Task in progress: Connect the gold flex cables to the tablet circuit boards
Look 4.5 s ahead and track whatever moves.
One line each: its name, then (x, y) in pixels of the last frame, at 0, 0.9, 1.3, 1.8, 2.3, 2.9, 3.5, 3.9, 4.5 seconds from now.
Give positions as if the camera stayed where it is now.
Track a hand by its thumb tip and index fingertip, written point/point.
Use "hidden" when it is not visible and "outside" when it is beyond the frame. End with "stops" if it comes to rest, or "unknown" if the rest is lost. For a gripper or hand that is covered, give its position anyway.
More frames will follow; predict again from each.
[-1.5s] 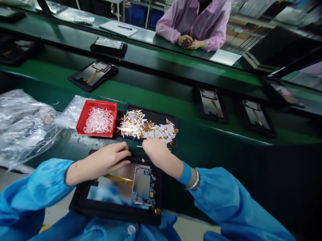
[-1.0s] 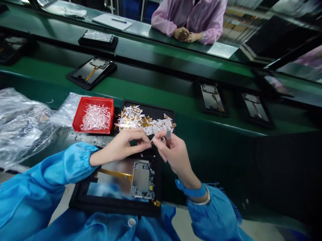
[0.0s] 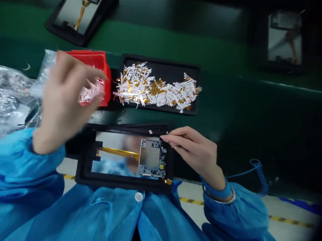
metal tweezers: hidden hidden (198, 133) (187, 124) (188, 123) (188, 123) (189, 123) (223, 166) (184, 200)
small gold flex cable: (160, 137) (152, 136) (158, 138) stops
left hand: (101, 95)/(111, 81) (139, 138)/(149, 132) (155, 139)/(160, 138) (160, 140)/(157, 138) (154, 142)/(155, 140) (146, 153)/(156, 143) (147, 149)/(159, 141) (139, 146)/(156, 143) (160, 174)/(160, 170)
right hand: (172, 139)/(160, 140) (162, 141)/(155, 136) (194, 123)/(183, 135) (169, 131)/(182, 125) (169, 130)/(183, 125) (170, 129)/(183, 126) (165, 133)/(181, 126) (208, 162)/(200, 174) (167, 186)/(174, 190)

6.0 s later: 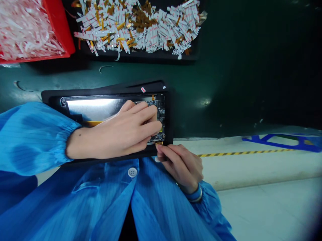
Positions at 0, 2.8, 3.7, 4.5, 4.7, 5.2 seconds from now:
metal tweezers: hidden hidden hidden (234, 3) (205, 66) (181, 86)
small gold flex cable: hidden hidden (132, 31) (157, 37) (167, 75) (150, 84)
right hand: (161, 153)/(158, 146) (244, 30)/(230, 32) (134, 33)/(139, 34) (176, 37)/(167, 48) (179, 70)/(174, 74) (165, 82)/(158, 83)

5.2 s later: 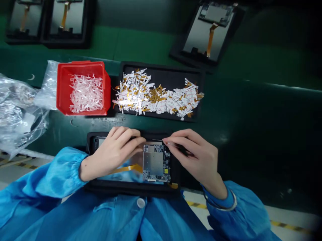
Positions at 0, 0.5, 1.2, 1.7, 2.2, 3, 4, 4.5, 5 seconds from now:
metal tweezers: (181, 149) hidden hidden (190, 133) (189, 133) (230, 186) (168, 208) hidden hidden
small gold flex cable: (157, 141) (154, 148) (160, 147) (162, 149) (160, 147) hidden hidden (162, 148) (162, 148)
left hand: (140, 148)/(145, 140) (140, 146)/(144, 141) (148, 152)/(158, 145) (153, 155)/(156, 152) (150, 161)/(158, 156) (149, 159)/(162, 154) (160, 178)/(161, 180) (151, 188)/(160, 182) (151, 188)/(159, 183)
right hand: (169, 141)/(164, 142) (165, 144)/(160, 146) (177, 152)/(166, 146) (170, 141)/(183, 134) (170, 138)/(186, 134) (200, 185)/(193, 190) (168, 198)/(166, 194) (167, 195)/(166, 193) (166, 194)/(164, 193)

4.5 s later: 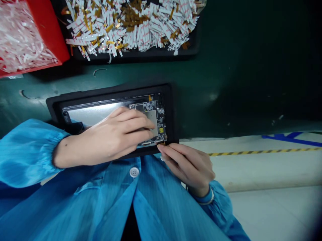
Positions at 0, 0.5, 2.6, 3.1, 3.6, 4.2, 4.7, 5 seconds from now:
open tablet in black tray: (112, 123) (112, 123) (120, 104) outside hidden hidden hidden hidden
small gold flex cable: hidden hidden hidden hidden hidden (116, 16) outside hidden
left hand: (143, 144)/(153, 137) (142, 145)/(152, 139) outside/(75, 27) unknown

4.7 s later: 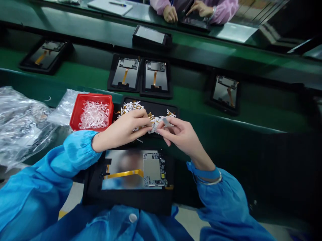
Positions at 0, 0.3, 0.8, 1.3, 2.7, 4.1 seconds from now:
metal tweezers: (167, 123) (177, 135) (176, 154) hidden (176, 135) (210, 168)
small gold flex cable: (154, 127) (161, 134) (158, 150) (150, 151) (160, 152) hidden
left hand: (152, 129)/(150, 133) (160, 137)/(155, 144) (115, 119)/(103, 132) (142, 148)/(149, 144) (153, 157)/(158, 153) (150, 161)/(162, 155)
right hand: (156, 130)/(159, 131) (159, 140)/(162, 134) (163, 150)/(159, 151) (160, 148)/(153, 150) (163, 144)/(172, 139) (192, 178)/(185, 181)

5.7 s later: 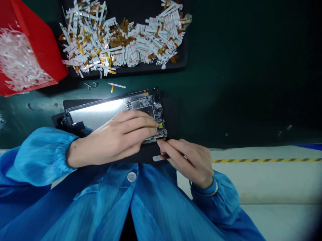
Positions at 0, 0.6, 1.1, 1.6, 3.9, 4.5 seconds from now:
metal tweezers: (162, 157) (155, 154) (160, 150) (177, 137) hidden (119, 24)
open tablet in black tray: hidden hidden hidden hidden (90, 119) (97, 138)
left hand: (146, 143)/(159, 134) (143, 144)/(155, 134) (144, 142)/(159, 136) (145, 142)/(155, 134) (62, 55)/(77, 62) (88, 37)/(96, 49)
right hand: (163, 148)/(156, 148) (162, 148)/(157, 142) (166, 146)/(159, 141) (159, 144)/(175, 138) (112, 35)/(115, 39) (104, 39)/(109, 44)

